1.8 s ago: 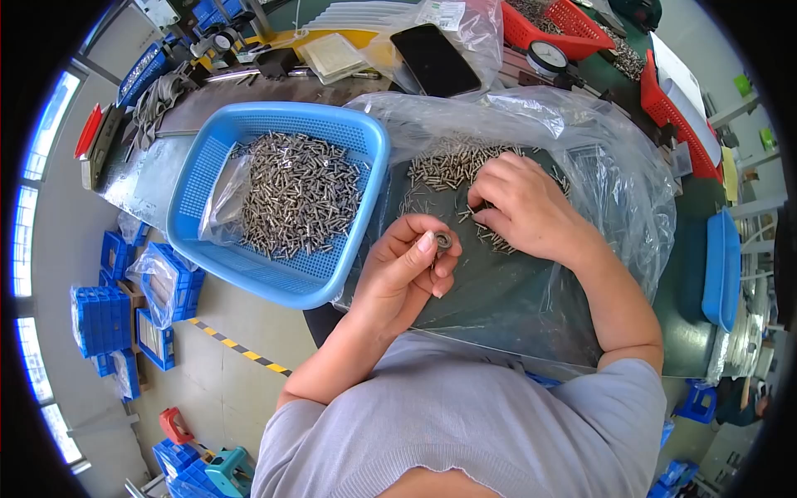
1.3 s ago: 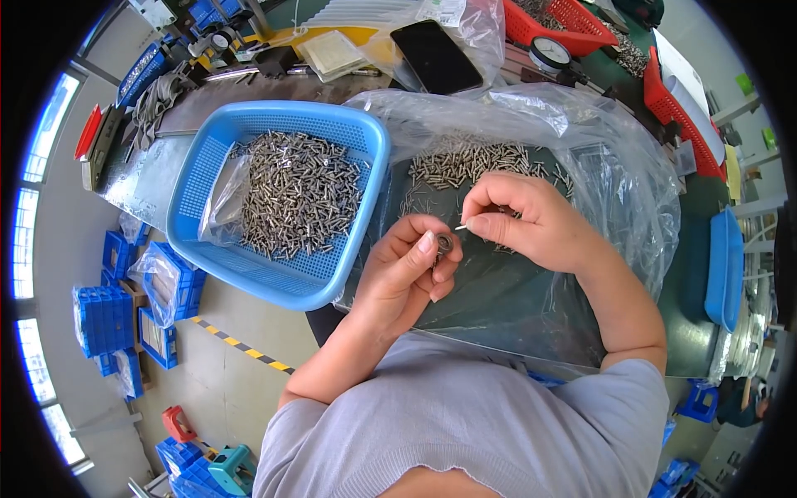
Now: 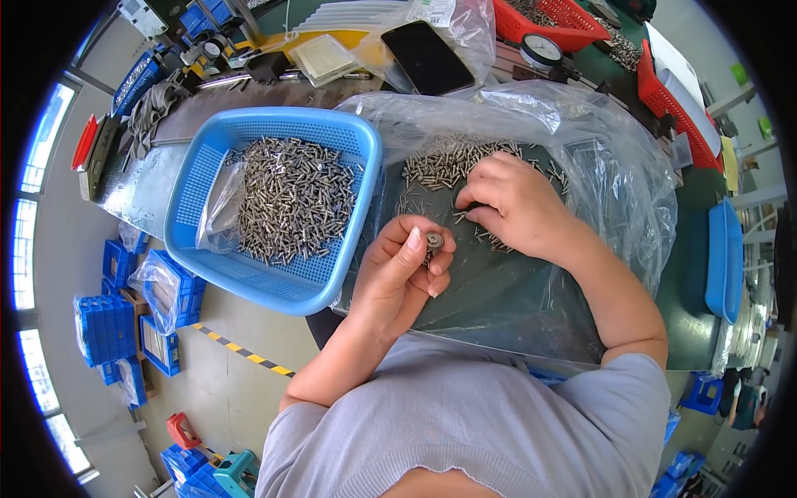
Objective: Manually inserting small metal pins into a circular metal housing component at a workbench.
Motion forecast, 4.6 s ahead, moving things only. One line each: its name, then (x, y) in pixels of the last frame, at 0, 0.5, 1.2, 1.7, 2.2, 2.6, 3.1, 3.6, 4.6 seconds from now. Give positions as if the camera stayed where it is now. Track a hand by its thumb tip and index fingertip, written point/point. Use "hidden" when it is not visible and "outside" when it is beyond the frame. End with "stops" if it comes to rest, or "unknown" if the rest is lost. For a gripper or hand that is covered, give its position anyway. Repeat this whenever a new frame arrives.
small round metal housing: (435, 240) (434, 247) (438, 254) (435, 238) (435, 246) (440, 249) (440, 254) (430, 236) (442, 255)
small metal pin: hidden hidden hidden (457, 222) (446, 240) (444, 247) hidden hidden hidden
left hand: (413, 230)/(433, 227) (414, 230)/(430, 233) (422, 232)/(439, 242) (416, 230)/(437, 225) (416, 232)/(431, 231) (423, 235)/(437, 233) (427, 240)/(443, 247) (415, 229)/(435, 229) (431, 250)/(445, 251)
right hand: (477, 217)/(473, 205) (459, 240)/(463, 233) (450, 257)/(453, 235) (476, 217)/(473, 204) (458, 239)/(464, 233) (453, 248)/(463, 239) (447, 259)/(456, 236) (574, 137)/(558, 129) (566, 349)/(551, 298)

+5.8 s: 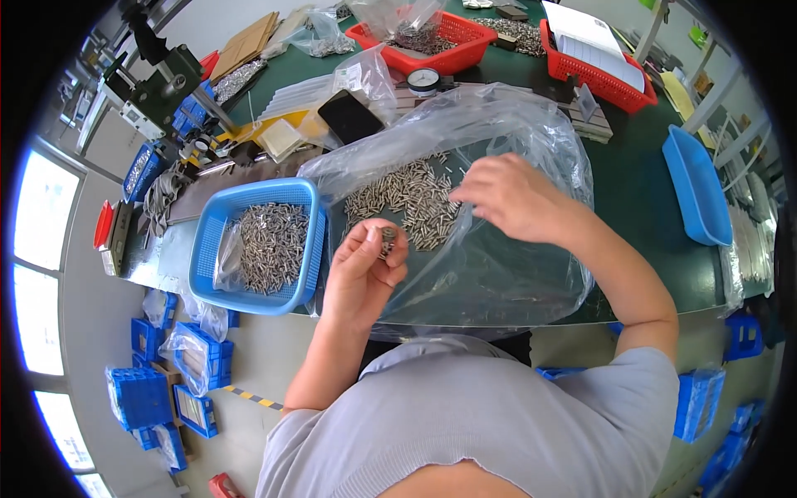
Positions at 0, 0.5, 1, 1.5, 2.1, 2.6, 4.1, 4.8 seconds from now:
small round metal housing: (389, 234) (418, 245) (428, 268) (443, 291) (407, 273) (391, 242) (400, 249) (392, 245)
large clear plastic bag: (458, 209) (457, 199) (440, 203) stops
small metal pin: hidden hidden hidden hidden (401, 216) (390, 236) hidden hidden
left hand: (371, 231)/(388, 229) (405, 238)/(419, 241) (415, 258)/(428, 260) (437, 285)/(445, 289) (395, 266)/(409, 267) (375, 235)/(394, 236) (389, 247)/(397, 243) (377, 239)/(392, 236)
right hand: (490, 199)/(473, 180) (509, 214)/(497, 206) (481, 210)/(471, 189) (436, 256)/(423, 245) (412, 209)/(411, 202) (398, 231)/(397, 225) (405, 220)/(397, 215) (407, 223)/(411, 215)

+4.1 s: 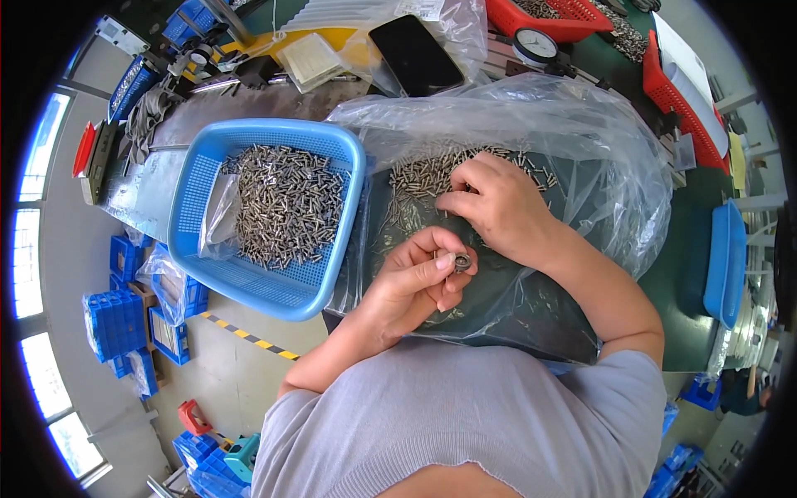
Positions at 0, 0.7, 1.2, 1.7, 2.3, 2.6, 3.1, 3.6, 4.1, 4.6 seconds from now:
small metal pin: hidden (458, 227) (453, 247) hidden hidden hidden hidden hidden hidden hidden
small metal pin: hidden hidden hidden hidden hidden (458, 219) (451, 247) (450, 251) hidden hidden
left hand: (448, 257)/(456, 249) (434, 239)/(451, 237) (434, 237)/(452, 243) (433, 236)/(456, 241) (437, 246)/(455, 243) (436, 247)/(456, 241) (430, 241)/(453, 242) (430, 240)/(455, 246) (426, 233)/(453, 246) (436, 239)/(452, 243)
right hand: (462, 210)/(455, 202) (474, 225)/(481, 216) (469, 250)/(475, 241) (461, 252)/(466, 234) (468, 215)/(466, 203) (474, 217)/(473, 212) (462, 245)/(459, 240) (463, 253)/(461, 239) (459, 265)/(460, 243) (481, 204)/(479, 193)

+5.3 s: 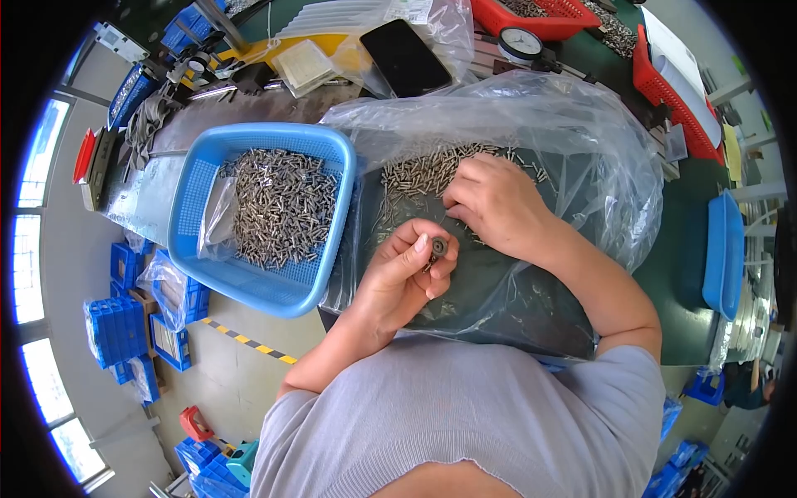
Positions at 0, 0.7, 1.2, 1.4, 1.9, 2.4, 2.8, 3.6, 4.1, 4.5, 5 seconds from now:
left hand: (423, 236)/(438, 238) (416, 227)/(438, 233) (410, 225)/(437, 233) (416, 230)/(443, 236) (425, 235)/(439, 236) (428, 244)/(441, 242) (414, 231)/(436, 234) (415, 229)/(442, 235) (421, 230)/(438, 234) (421, 231)/(439, 232) (414, 227)/(438, 228)
right hand: (458, 213)/(461, 202) (445, 234)/(448, 228) (453, 239)/(440, 222) (446, 251)/(443, 233) (467, 192)/(463, 182) (460, 218)/(461, 208) (455, 209)/(458, 207) (447, 250)/(443, 229) (466, 197)/(463, 184) (458, 206)/(459, 197) (443, 232)/(446, 223)

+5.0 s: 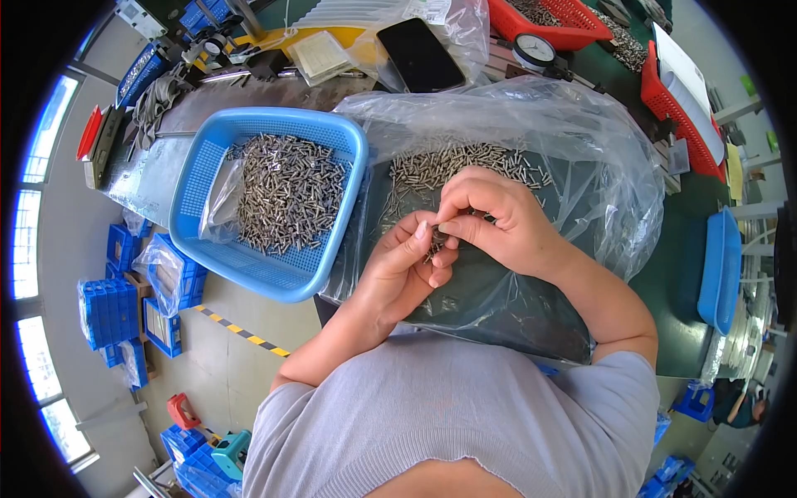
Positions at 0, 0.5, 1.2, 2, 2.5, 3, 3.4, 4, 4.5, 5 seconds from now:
right hand: (449, 227)/(452, 218) (448, 232)/(450, 221) (449, 236)/(456, 226) (448, 246)/(455, 226) (472, 191)/(473, 182) (472, 207)/(472, 197) (473, 203)/(473, 195) (454, 235)/(458, 229) (449, 248)/(452, 229) (468, 208)/(469, 195)

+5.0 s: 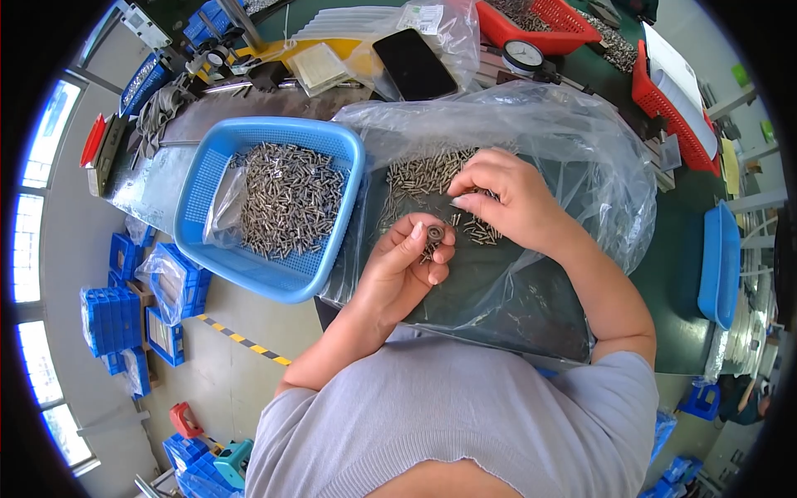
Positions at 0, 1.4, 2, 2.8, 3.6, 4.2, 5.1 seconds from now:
small metal pin: hidden hidden (446, 217) (440, 233) hidden hidden hidden
right hand: (463, 211)/(464, 199) (451, 228)/(453, 216) (468, 217)/(463, 207) (448, 235)/(454, 230) (461, 215)/(457, 204) (461, 217)/(459, 206) (446, 238)/(452, 222)

